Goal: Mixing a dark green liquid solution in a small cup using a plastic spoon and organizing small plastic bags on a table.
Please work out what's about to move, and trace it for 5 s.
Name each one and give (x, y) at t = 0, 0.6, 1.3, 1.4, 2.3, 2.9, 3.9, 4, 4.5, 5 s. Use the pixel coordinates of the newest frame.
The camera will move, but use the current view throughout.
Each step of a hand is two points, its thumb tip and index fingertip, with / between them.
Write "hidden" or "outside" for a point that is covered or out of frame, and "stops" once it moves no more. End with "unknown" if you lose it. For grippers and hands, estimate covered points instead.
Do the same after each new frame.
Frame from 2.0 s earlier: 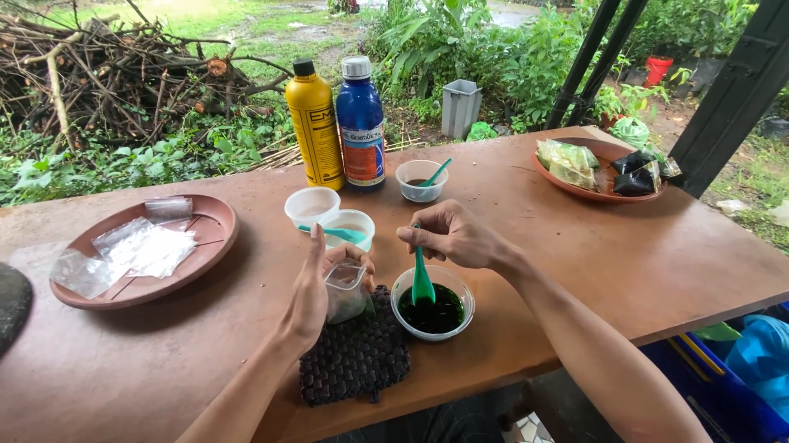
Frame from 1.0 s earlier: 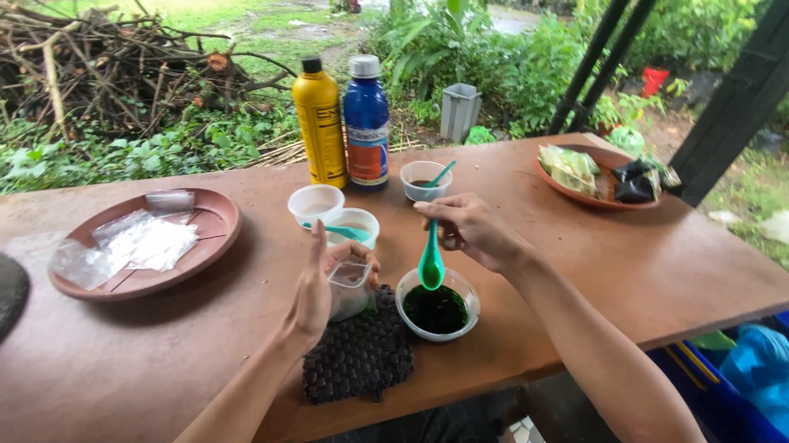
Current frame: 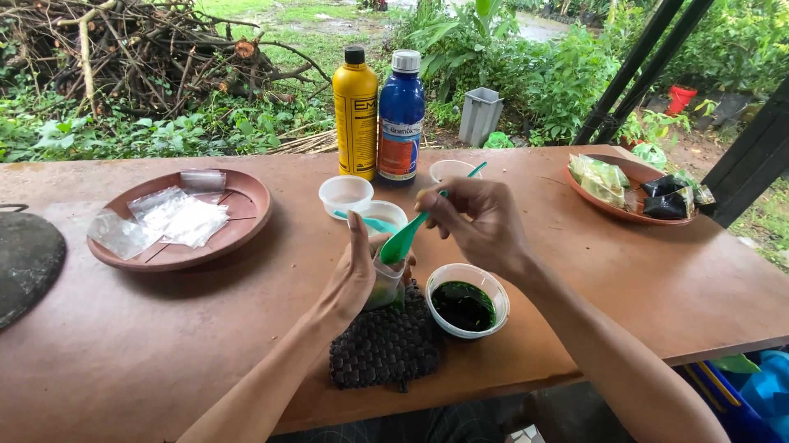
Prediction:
green plastic spoon: (406, 236) (465, 264) (464, 264) (463, 266) (465, 258) (414, 224) (458, 266) (458, 270) (456, 273) (455, 264)
left hand: (356, 207)/(416, 266) (350, 213)/(409, 264) (351, 212)/(404, 262) (351, 212)/(403, 263) (349, 214)/(406, 262) (346, 214)/(413, 257) (341, 210)/(404, 260) stops
right hand: (420, 193)/(418, 211) (461, 210)/(462, 233) (458, 216)/(458, 235) (455, 220)/(456, 239) (458, 208)/(459, 230) (425, 167)/(429, 195) (450, 217)/(454, 238) (449, 221)/(454, 242) (445, 231)/(450, 250) (448, 218)/(451, 239)

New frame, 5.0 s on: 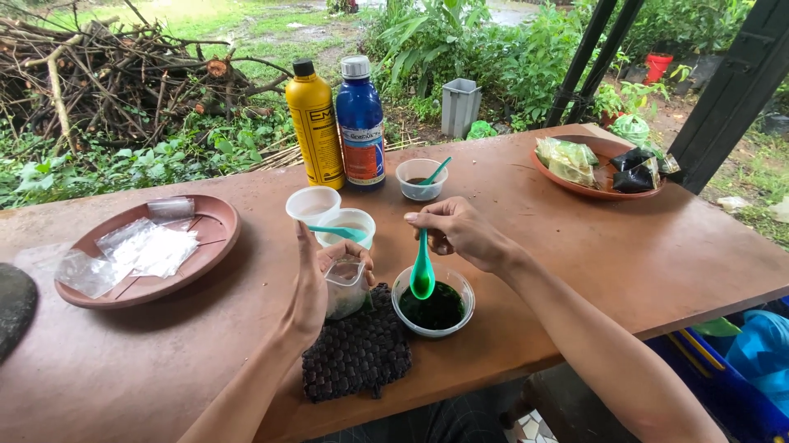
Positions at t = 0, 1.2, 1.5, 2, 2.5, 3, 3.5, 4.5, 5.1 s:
green plastic spoon: (423, 262) (355, 247) (380, 226) (429, 247) (423, 261) (423, 265) (425, 270) (348, 242) (427, 242)
left hand: (294, 224)/(369, 265) (300, 220)/(379, 265) (302, 226)/(376, 264) (271, 222)/(353, 256) (285, 220)/(354, 261) (290, 220)/(356, 263) (297, 220)/(359, 265) (295, 222)/(369, 267) (294, 226)/(366, 262)
right hand: (411, 218)/(416, 237) (351, 212)/(355, 226) (393, 168)/(391, 190) (421, 191)/(424, 216) (411, 213)/(416, 233) (409, 219)/(416, 241) (407, 223)/(415, 245) (344, 197)/(355, 216) (422, 184)/(425, 203)

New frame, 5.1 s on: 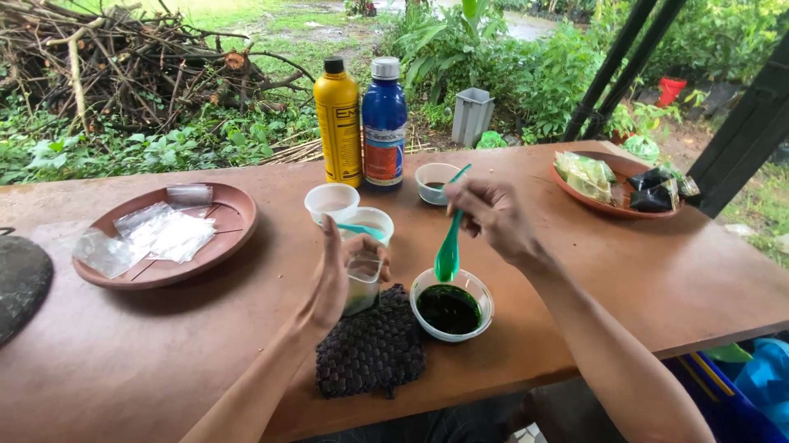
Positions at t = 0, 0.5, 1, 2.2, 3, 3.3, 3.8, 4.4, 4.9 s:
green plastic spoon: (450, 246) (439, 278) (439, 279) (406, 231) (440, 212) (441, 246) (448, 275) (445, 268) (444, 277)
left hand: (323, 221)/(388, 262) (317, 217)/(387, 258) (322, 220)/(388, 259) (329, 223)/(387, 227) (285, 219)/(360, 210) (298, 219)/(368, 216) (314, 221)/(375, 225) stops
right hand: (449, 189)/(451, 208) (421, 231)/(429, 253) (423, 229)/(430, 250) (416, 178)/(416, 201) (471, 157)/(460, 180) (446, 191)/(447, 211) (430, 230)/(437, 248) (433, 220)/(437, 239) (424, 236)/(432, 254)

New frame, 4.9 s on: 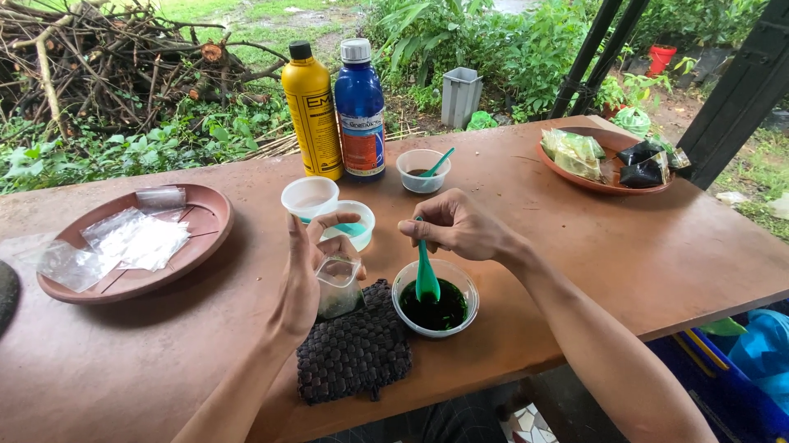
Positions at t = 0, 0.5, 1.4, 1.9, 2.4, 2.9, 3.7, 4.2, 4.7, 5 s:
green plastic spoon: (425, 268) (428, 257) (382, 228) (339, 248) (413, 222) (435, 279) (426, 272) (416, 283) stops
left hand: (284, 220)/(355, 219) (284, 223)/(356, 220) (293, 232)/(357, 219) (293, 230)/(359, 215) (287, 227)/(356, 216) (279, 228)/(351, 215) (287, 228)/(360, 222) (297, 230)/(363, 221) (308, 238)/(368, 213) (300, 229)/(367, 217)
right hand: (402, 227)/(412, 245) (411, 206)/(417, 228) (394, 172)/(400, 194) (357, 204)/(357, 217) (428, 160)/(427, 183) (416, 244)/(422, 256) (413, 250)/(413, 247) (406, 223)/(405, 213) (352, 273)/(333, 261) (354, 261)/(331, 248)

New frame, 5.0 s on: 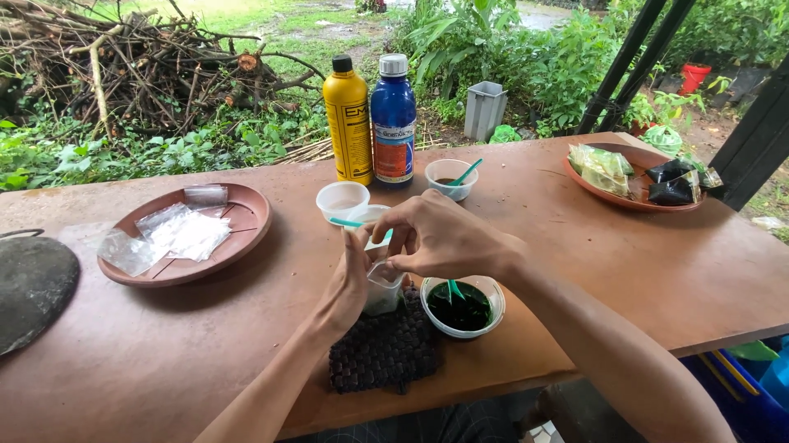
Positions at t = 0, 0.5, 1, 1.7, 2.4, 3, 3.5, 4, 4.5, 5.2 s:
green plastic spoon: (452, 289) (452, 289) (452, 289) (452, 289) (456, 280) (451, 278) (457, 272) (459, 275) (457, 275) (445, 281)
small clear plastic bag with green liquid: (383, 290) (381, 280) (380, 278) (382, 276) (378, 271) stops
left hand: (344, 228)/(401, 221) (345, 220)/(413, 263) (352, 216)/(412, 265) (350, 217)/(409, 266) (419, 265)/(403, 275) (345, 223)/(400, 263) stops
right hand: (388, 262)/(367, 249) (386, 253)/(372, 236) (403, 267)/(394, 263) (418, 224)/(417, 218) (433, 263)/(432, 267) (436, 264)/(430, 262) (445, 253)/(445, 254) (441, 271)/(439, 264) (446, 272)/(441, 266) (437, 277)/(433, 270)

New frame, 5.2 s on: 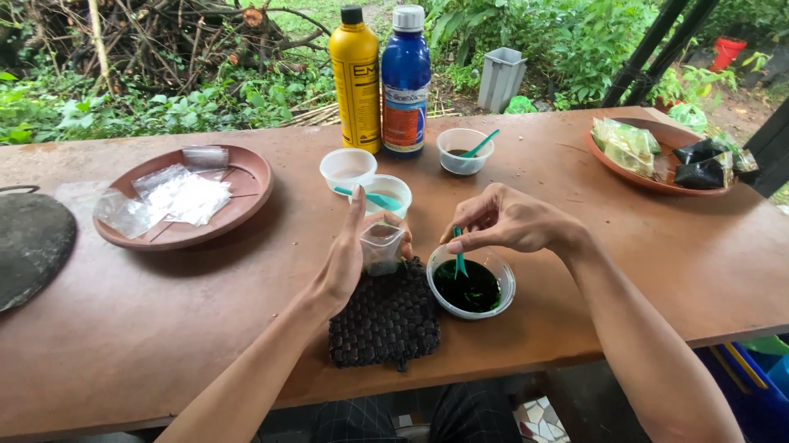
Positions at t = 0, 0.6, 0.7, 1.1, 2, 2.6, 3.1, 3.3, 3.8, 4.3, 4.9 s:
green plastic spoon: (459, 260) (458, 259) (459, 258) (462, 257) (474, 238) (470, 241) (470, 238) (472, 238) (470, 239) (467, 257) (467, 247)
left hand: (354, 189)/(407, 238) (352, 184)/(405, 234) (350, 185)/(405, 235) (347, 183)/(402, 233) (346, 185)/(405, 224) (341, 182)/(401, 227) (390, 206)/(405, 232) (336, 190)/(404, 227) (333, 186)/(408, 221) (341, 189)/(408, 222) (344, 187)/(407, 223)
right hand: (447, 254)/(443, 245) (448, 256)/(441, 245) (447, 256)/(440, 245) (456, 248)/(447, 239) (483, 212)/(479, 211) (469, 199)/(468, 210) (473, 186)/(469, 200) (475, 185)/(469, 200) (465, 204)/(464, 216) (453, 233)/(454, 234) (475, 234)/(471, 228)

